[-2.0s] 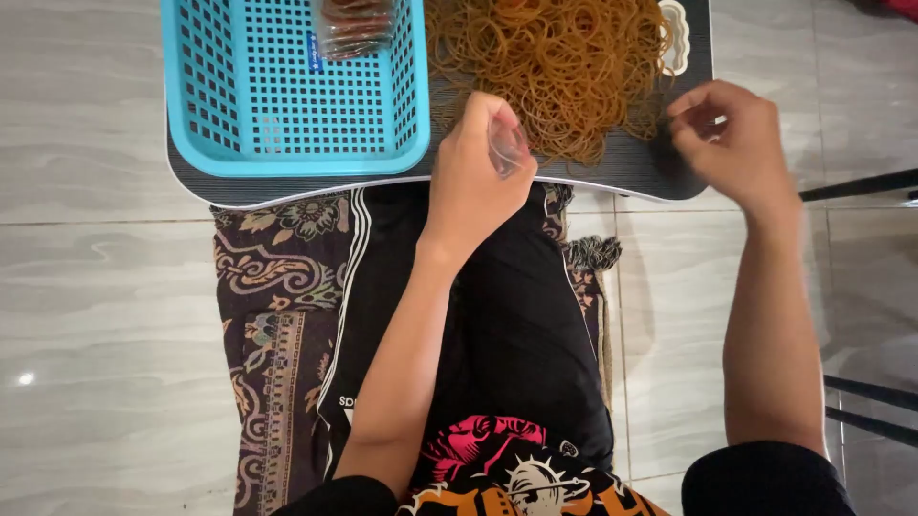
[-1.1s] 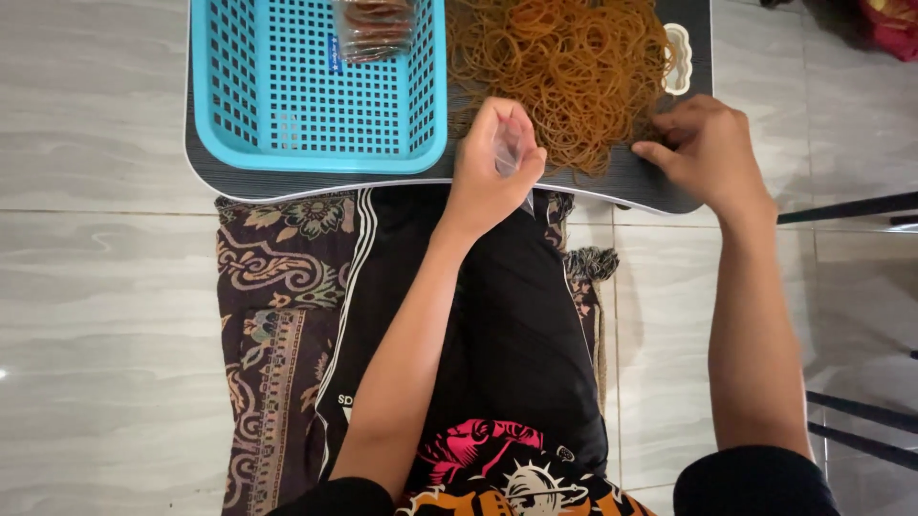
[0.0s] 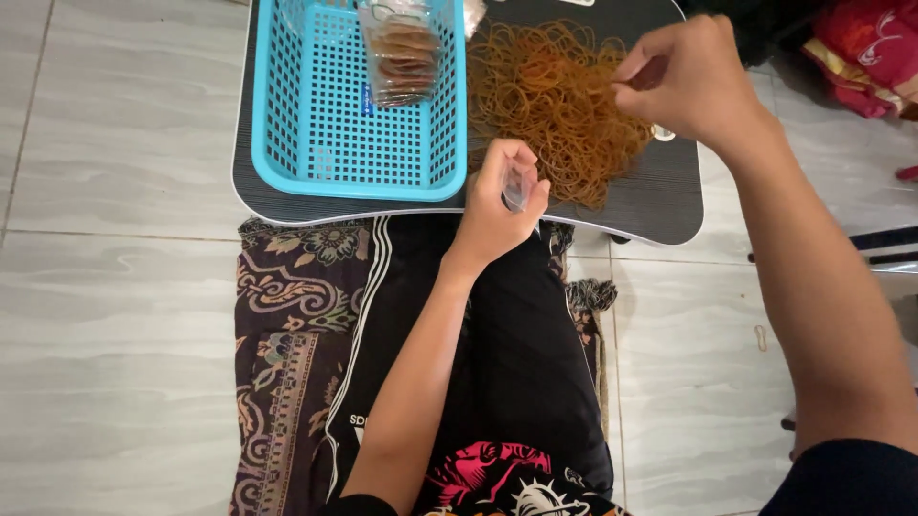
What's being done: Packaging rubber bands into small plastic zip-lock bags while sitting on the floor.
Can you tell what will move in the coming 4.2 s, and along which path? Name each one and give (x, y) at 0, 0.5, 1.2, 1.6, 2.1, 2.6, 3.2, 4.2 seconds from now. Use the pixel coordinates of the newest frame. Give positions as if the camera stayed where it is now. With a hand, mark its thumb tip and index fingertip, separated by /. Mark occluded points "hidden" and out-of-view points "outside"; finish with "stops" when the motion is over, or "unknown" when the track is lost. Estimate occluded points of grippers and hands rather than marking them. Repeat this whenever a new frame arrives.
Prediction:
small clear zip-lock bag: (516, 183) (510, 181) (526, 198) (528, 198) (575, 204) (586, 200) (594, 184) (591, 196)
left hand: (547, 183)/(533, 169) (543, 176)/(525, 164) (550, 183)/(536, 172) (533, 191)/(533, 169) (577, 228)/(584, 173) (626, 237)/(606, 163) (551, 169)/(550, 168) (615, 219)/(613, 150)
right hand: (620, 90)/(621, 89) (567, 85)/(578, 84) (602, 123)/(606, 96) (536, 187)/(562, 139) (583, 197)/(593, 162) (594, 181)/(608, 168) (621, 177)/(645, 171) (596, 173)/(610, 168)

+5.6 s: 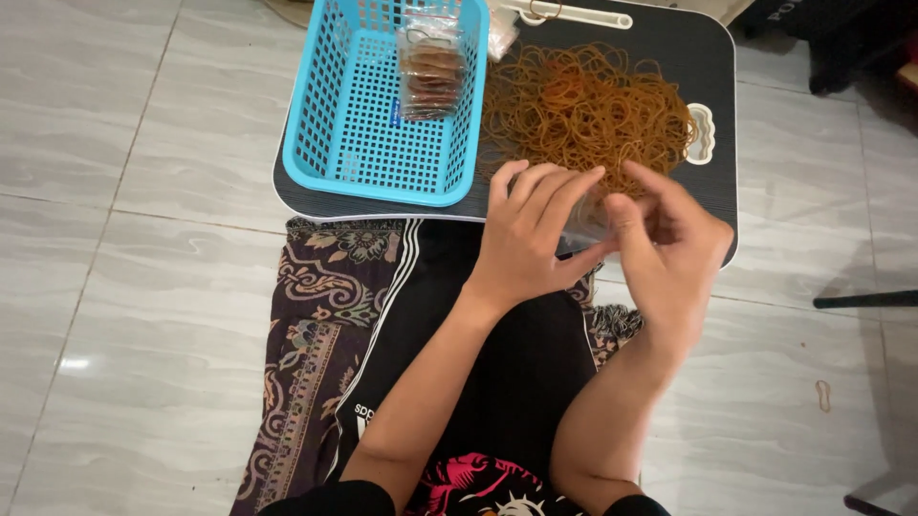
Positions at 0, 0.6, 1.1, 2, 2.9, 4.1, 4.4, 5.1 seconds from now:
small clear zip-lock bag: (588, 218) (536, 187) (545, 186) (527, 182) (574, 210) (531, 183) (532, 181) (548, 192)
left hand: (622, 239)/(602, 170) (554, 221)/(514, 131) (566, 220)/(527, 133) (544, 207)/(509, 130) (616, 245)/(583, 161) (576, 204)/(520, 131) (577, 203)/(524, 129) (591, 219)/(546, 141)
right hand: (618, 187)/(625, 167) (691, 202)/(686, 195) (564, 233)/(560, 224) (622, 170)/(616, 171) (694, 175)/(681, 198) (592, 210)/(589, 212) (580, 247)/(584, 237) (631, 192)/(640, 204)

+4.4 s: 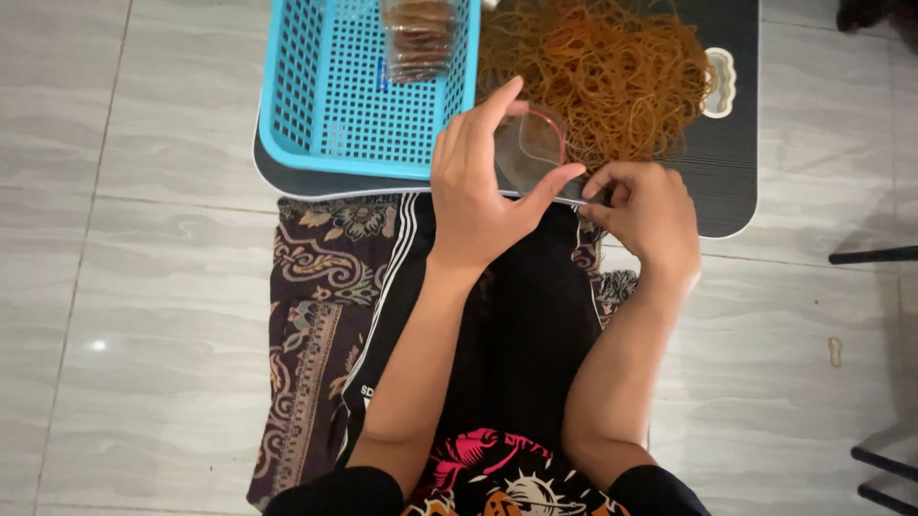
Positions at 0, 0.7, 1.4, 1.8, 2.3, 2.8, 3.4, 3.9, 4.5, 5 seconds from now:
small clear zip-lock bag: (531, 146) (549, 158) (589, 181) (588, 177) (595, 189) (592, 183) (592, 186) (600, 199) (644, 167) (802, 261)
left hand: (581, 168)/(519, 86) (597, 186)/(545, 99) (628, 221)/(597, 130) (628, 219)/(595, 130) (629, 227)/(611, 140) (629, 218)/(599, 131) (634, 220)/(603, 136) (632, 230)/(615, 143) (582, 173)/(584, 168) (558, 153)/(571, 160)
right hand: (584, 214)/(589, 203) (641, 153)/(651, 165) (672, 153)/(675, 191) (654, 152)/(664, 183) (628, 159)/(641, 177) (643, 175)/(649, 179) (644, 160)/(642, 155) (627, 179)/(619, 178) (677, 160)/(685, 164) (835, 280)/(831, 269)

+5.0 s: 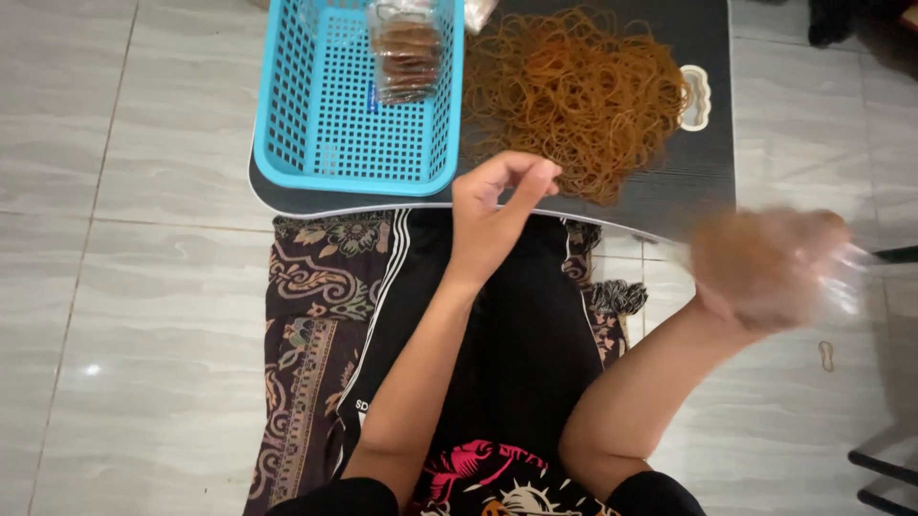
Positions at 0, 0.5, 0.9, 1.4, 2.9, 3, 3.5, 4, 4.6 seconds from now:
small clear zip-lock bag: (782, 265) (631, 175) (597, 195) (594, 195) (564, 167) (563, 167) (559, 167) (574, 175) (583, 184)
left hand: (546, 168)/(558, 175) (613, 226)/(597, 143) (623, 230)/(615, 149) (616, 223)/(614, 156) (581, 187)/(569, 134) (583, 187)/(567, 131) (586, 189)/(561, 125) (599, 203)/(581, 141) (609, 211)/(589, 143)
right hand: (814, 283)/(809, 272) (664, 171)/(661, 172) (612, 175)/(618, 177) (614, 174)/(616, 174) (614, 186)/(622, 178) (626, 170)/(634, 161) (662, 133)/(669, 139) (703, 149)/(699, 183) (662, 155)/(672, 186)

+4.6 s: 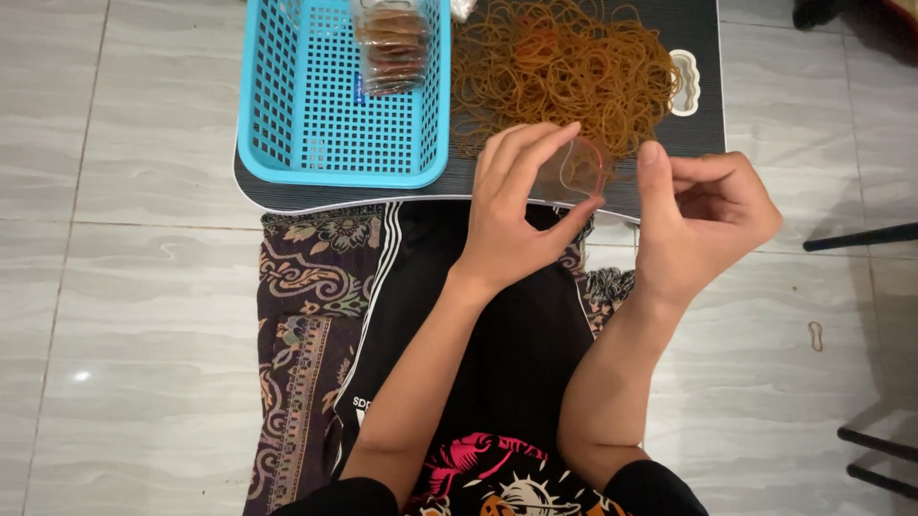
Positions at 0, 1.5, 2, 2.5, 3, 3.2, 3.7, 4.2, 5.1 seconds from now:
small clear zip-lock bag: (572, 171) (640, 164) (593, 171) (580, 163) (557, 170) (557, 162) (513, 140) (484, 125) (481, 133)
left hand: (599, 197)/(577, 129) (525, 159)/(529, 109) (565, 179)/(563, 164) (574, 176)/(549, 126) (582, 202)/(569, 117) (577, 192)/(567, 118) (545, 163)/(505, 95) (516, 153)/(453, 74) (506, 162)/(447, 80)
right hand: (650, 138)/(662, 170) (665, 163)/(675, 159) (632, 168)/(649, 161) (613, 158)/(627, 153) (575, 160)/(574, 149) (579, 153)/(580, 143) (645, 144)/(648, 137) (609, 58)/(597, 47) (561, 24)/(572, 22)

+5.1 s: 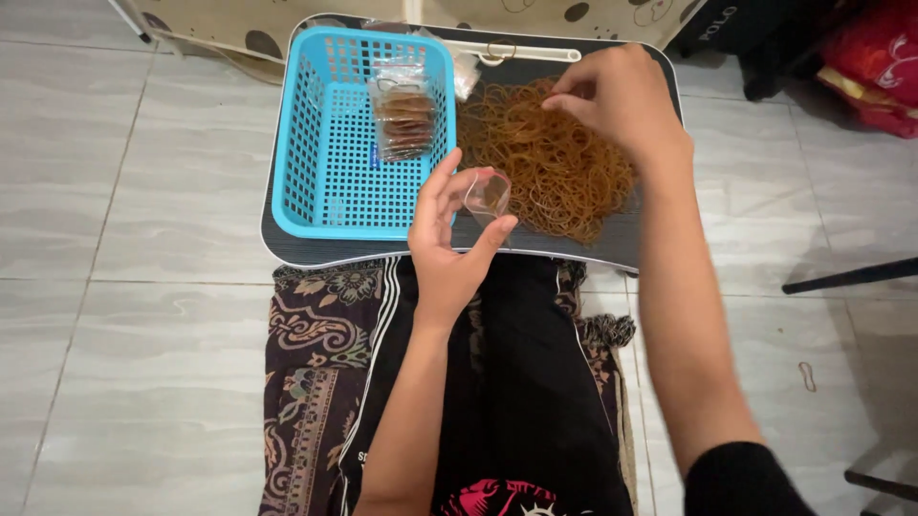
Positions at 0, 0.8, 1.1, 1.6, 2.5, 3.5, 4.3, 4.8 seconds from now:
small clear zip-lock bag: (486, 193) (536, 154) (548, 188) (520, 201) (560, 230) (545, 221) (861, 335) (564, 208)
reddish-orange rubber band: hidden hidden hidden hidden (596, 224) (582, 197) (849, 319) hidden
left hand: (509, 216)/(457, 152) (573, 182)/(513, 108) (575, 208)/(528, 141) (555, 219)/(510, 155) (592, 256)/(550, 176) (577, 243)/(543, 172) (490, 237)/(479, 198) (572, 245)/(547, 175)
right hand: (546, 106)/(555, 104) (569, 154)/(574, 155) (581, 159)/(587, 151) (587, 161)/(588, 178) (632, 182)/(609, 207) (605, 174)/(592, 184) (865, 278)/(849, 264) (593, 191)/(603, 187)

